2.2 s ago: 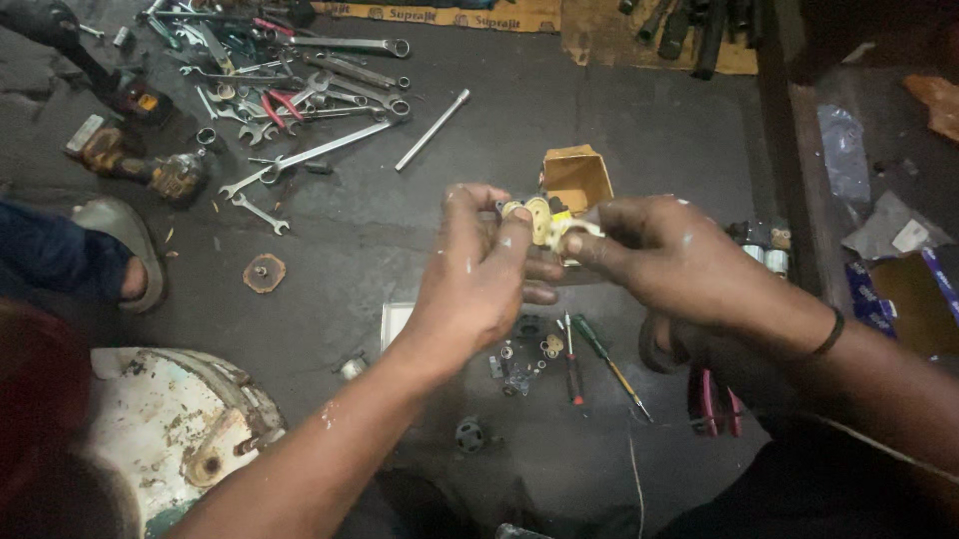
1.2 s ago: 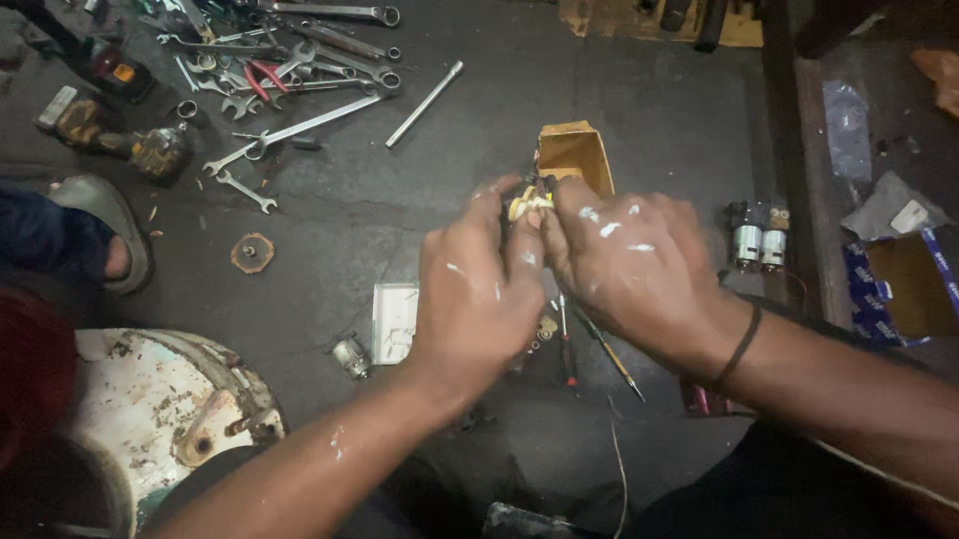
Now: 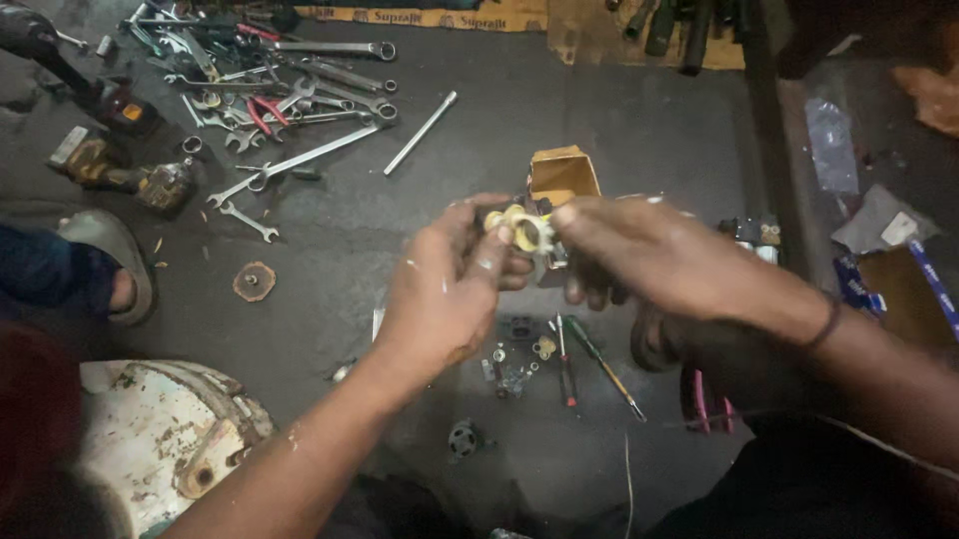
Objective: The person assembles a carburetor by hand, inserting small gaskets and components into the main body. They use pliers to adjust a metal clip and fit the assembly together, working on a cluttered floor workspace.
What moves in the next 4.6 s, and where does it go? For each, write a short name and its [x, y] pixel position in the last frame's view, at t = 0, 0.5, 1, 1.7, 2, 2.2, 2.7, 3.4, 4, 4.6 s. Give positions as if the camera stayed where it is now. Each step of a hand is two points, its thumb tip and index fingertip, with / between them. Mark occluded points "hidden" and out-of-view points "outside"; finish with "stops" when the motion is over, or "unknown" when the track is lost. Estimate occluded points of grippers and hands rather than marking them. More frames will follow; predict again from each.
valve plate with beige gasket and white insert: [523, 231] [524, 236] [518, 230] [513, 234] [505, 225] [485, 234] [451, 257] [436, 279] stops
left hand: [506, 233]/[515, 211] [510, 239]/[519, 209] [512, 226]/[515, 203] [507, 237]/[514, 209] [496, 213]/[503, 197] [470, 215]/[479, 210] [435, 237]/[457, 234] [421, 264]/[439, 250] [418, 286]/[444, 259] [417, 283]/[445, 258]
right hand: [563, 222]/[548, 247] [547, 259]/[542, 256] [546, 248]/[538, 257] [536, 248]/[529, 263] [613, 169]/[569, 209] [594, 193]/[576, 215] [561, 327]/[573, 314] [552, 344]/[565, 340] [542, 363]/[550, 334] [552, 339]/[566, 334]

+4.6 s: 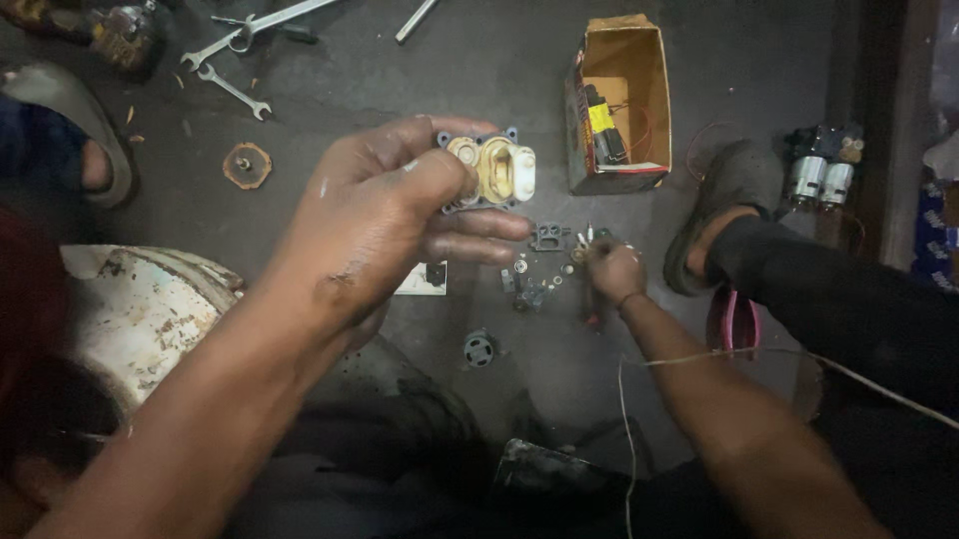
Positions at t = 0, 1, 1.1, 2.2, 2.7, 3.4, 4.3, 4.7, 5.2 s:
valve plate with beige gasket and white insert: [487, 171] [475, 168] [475, 169] [471, 151] [492, 148] [563, 189] stops
beige rubber gasket with two rings: [580, 253] [604, 258] [599, 259] [546, 178] [709, 238] [783, 183] [765, 156] [774, 183] [762, 177]
left hand: [459, 165]/[492, 134] [453, 158]/[479, 134] [451, 162]/[478, 136] [450, 144]/[468, 123] [467, 141]/[497, 121] [549, 182]/[569, 158] [541, 211]/[549, 138] stops
right hand: [578, 249]/[593, 244] [589, 244]/[599, 242] [584, 242]/[589, 243] [537, 174]/[534, 148] [674, 149]/[650, 138] [697, 245]/[658, 152] [694, 225]/[661, 138] [728, 226]/[674, 161] [720, 195]/[684, 178]

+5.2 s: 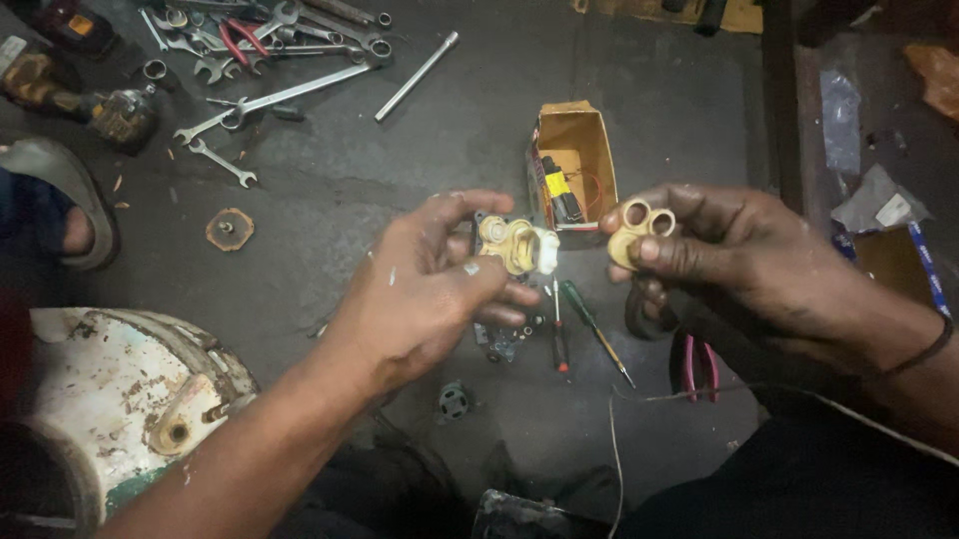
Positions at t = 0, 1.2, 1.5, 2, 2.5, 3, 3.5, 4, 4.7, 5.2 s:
valve plate with beige gasket and white insert: [514, 246] [480, 245] [488, 246] [476, 216] [468, 214] [480, 214] [456, 227] [466, 236] [487, 243] [503, 244]
beige rubber gasket with two rings: [640, 232] [534, 354] stops
black plastic main housing: [508, 299] [508, 299] [509, 302] [511, 307] [509, 289] [716, 48] [916, 126] [861, 80] hidden hidden
left hand: [499, 266]/[503, 207] [461, 216]/[472, 214] [471, 216]/[480, 218] [454, 189]/[466, 189] [443, 190]/[456, 189] [454, 189]/[471, 187] [433, 200]/[453, 199] [443, 213]/[461, 209] [465, 219]/[481, 210] [479, 213]/[497, 208]
right hand: [642, 249]/[615, 236] [531, 338]/[542, 317] [524, 300]/[519, 274] [525, 294]/[525, 274] [513, 289]/[522, 272] [682, 120]/[618, 107] [796, 175]/[740, 186] [762, 198]/[737, 191] [723, 223]/[639, 170] [720, 236]/[626, 180]

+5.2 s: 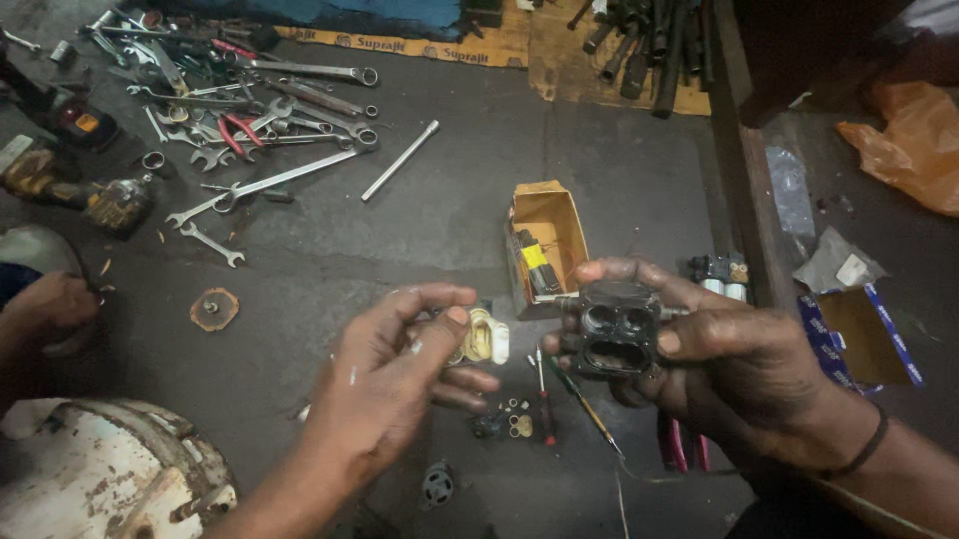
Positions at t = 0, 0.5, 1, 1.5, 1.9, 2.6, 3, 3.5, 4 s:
valve plate with beige gasket and white insert: [478, 337] [492, 345] [522, 337] [544, 347] [549, 346] [538, 342] [533, 341] [532, 339] [525, 337]
black plastic main housing: [616, 328] [612, 331] [604, 326] [618, 316] [627, 309] [597, 321] [565, 335] [550, 336] [541, 335]
left hand: [454, 312]/[472, 301] [463, 327]/[487, 307] [499, 385]/[512, 288] [517, 392]/[529, 312] [529, 403]/[527, 313] [537, 394]/[530, 312] [543, 393]/[536, 312] [542, 391]/[531, 313] [538, 388]/[522, 313]
right hand: [668, 338]/[586, 279] [662, 343]/[588, 279] [643, 357]/[602, 270] [662, 351]/[615, 261] [663, 350]/[637, 246] [622, 367]/[633, 255] [599, 377]/[610, 270] [587, 379]/[602, 269] [578, 377]/[587, 274]

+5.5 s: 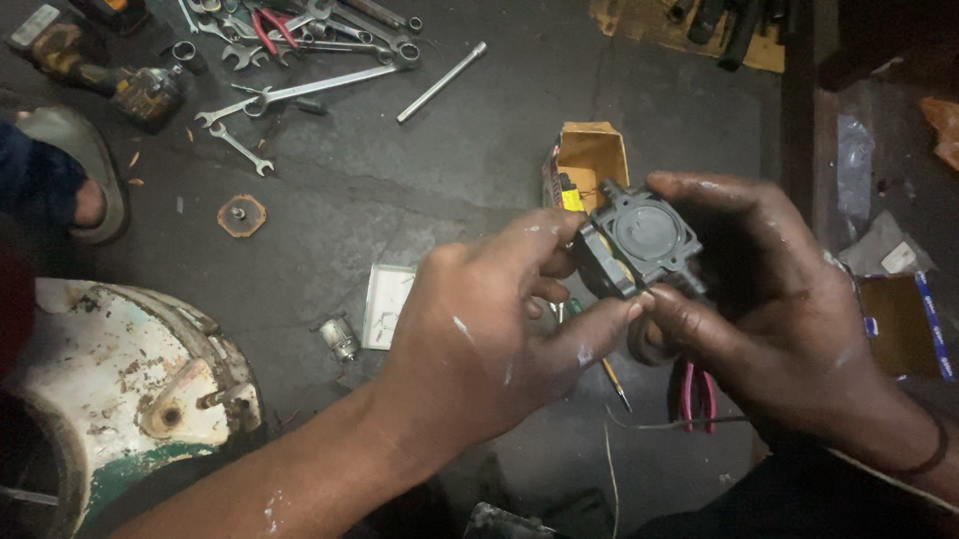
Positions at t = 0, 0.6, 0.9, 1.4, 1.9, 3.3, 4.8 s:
valve plate with beige gasket and white insert: [602, 260] [600, 261] [597, 250] [613, 261] [627, 264] hidden [616, 222]
black plastic main housing: [646, 237] [631, 243] [618, 241] [614, 238] [635, 241] [633, 223] [617, 236]
left hand: [636, 310]/[602, 220] [624, 302]/[602, 250] [608, 283]/[562, 254] [616, 296]/[595, 214] [646, 297]/[614, 201] [557, 190]/[568, 267] [594, 291]/[592, 205]
right hand: [651, 306]/[668, 192] [627, 311]/[641, 202] [614, 327]/[617, 198] [655, 285]/[622, 209] [655, 285]/[637, 208] [623, 282]/[660, 166] [659, 290]/[643, 210]

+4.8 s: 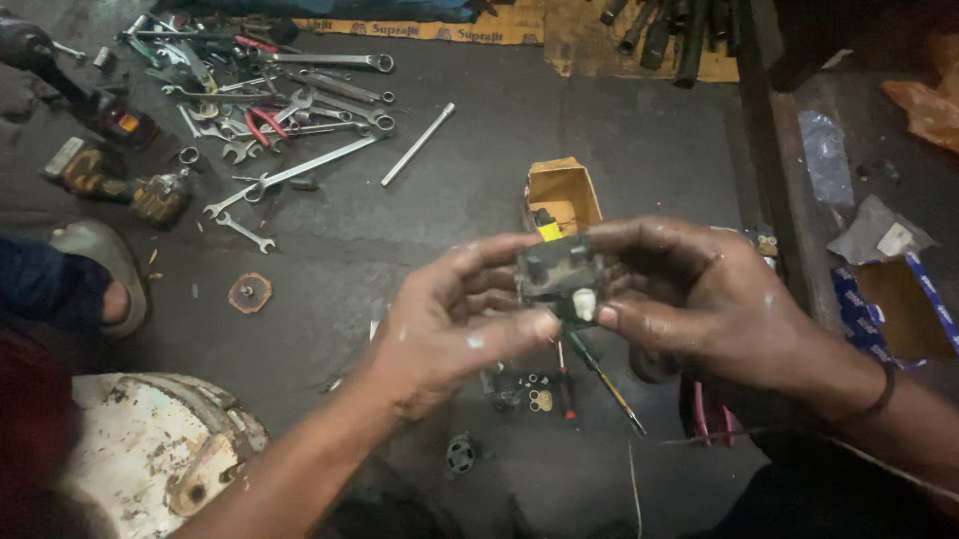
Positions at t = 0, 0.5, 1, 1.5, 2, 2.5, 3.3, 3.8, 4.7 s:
valve plate with beige gasket and white insert: [559, 265] [565, 297] [558, 290] [561, 279] [504, 279] [483, 283] [413, 279] [428, 251] [458, 233]
black plastic main housing: [562, 277] [567, 312] [560, 305] [561, 301] [502, 276] [478, 280] [423, 294] [433, 261] [461, 247]
pink-handled pliers: [709, 410] [709, 410] [709, 410] [709, 410] [709, 410] [709, 410] [709, 410] [636, 414] [501, 360]
left hand: [541, 333]/[538, 252] [567, 370]/[554, 289] [551, 360]/[549, 261] [519, 343]/[520, 244] [507, 298]/[488, 269] [503, 312]/[483, 261] [395, 248]/[453, 283] [418, 228]/[455, 256] [420, 193]/[482, 227]
right hand: [608, 322]/[586, 249] [604, 353]/[573, 272] [585, 359]/[560, 253] [582, 356]/[567, 256] [579, 320]/[576, 242] [602, 374]/[616, 354] [680, 344]/[696, 352] [652, 350]/[642, 365] [617, 285]/[621, 188]

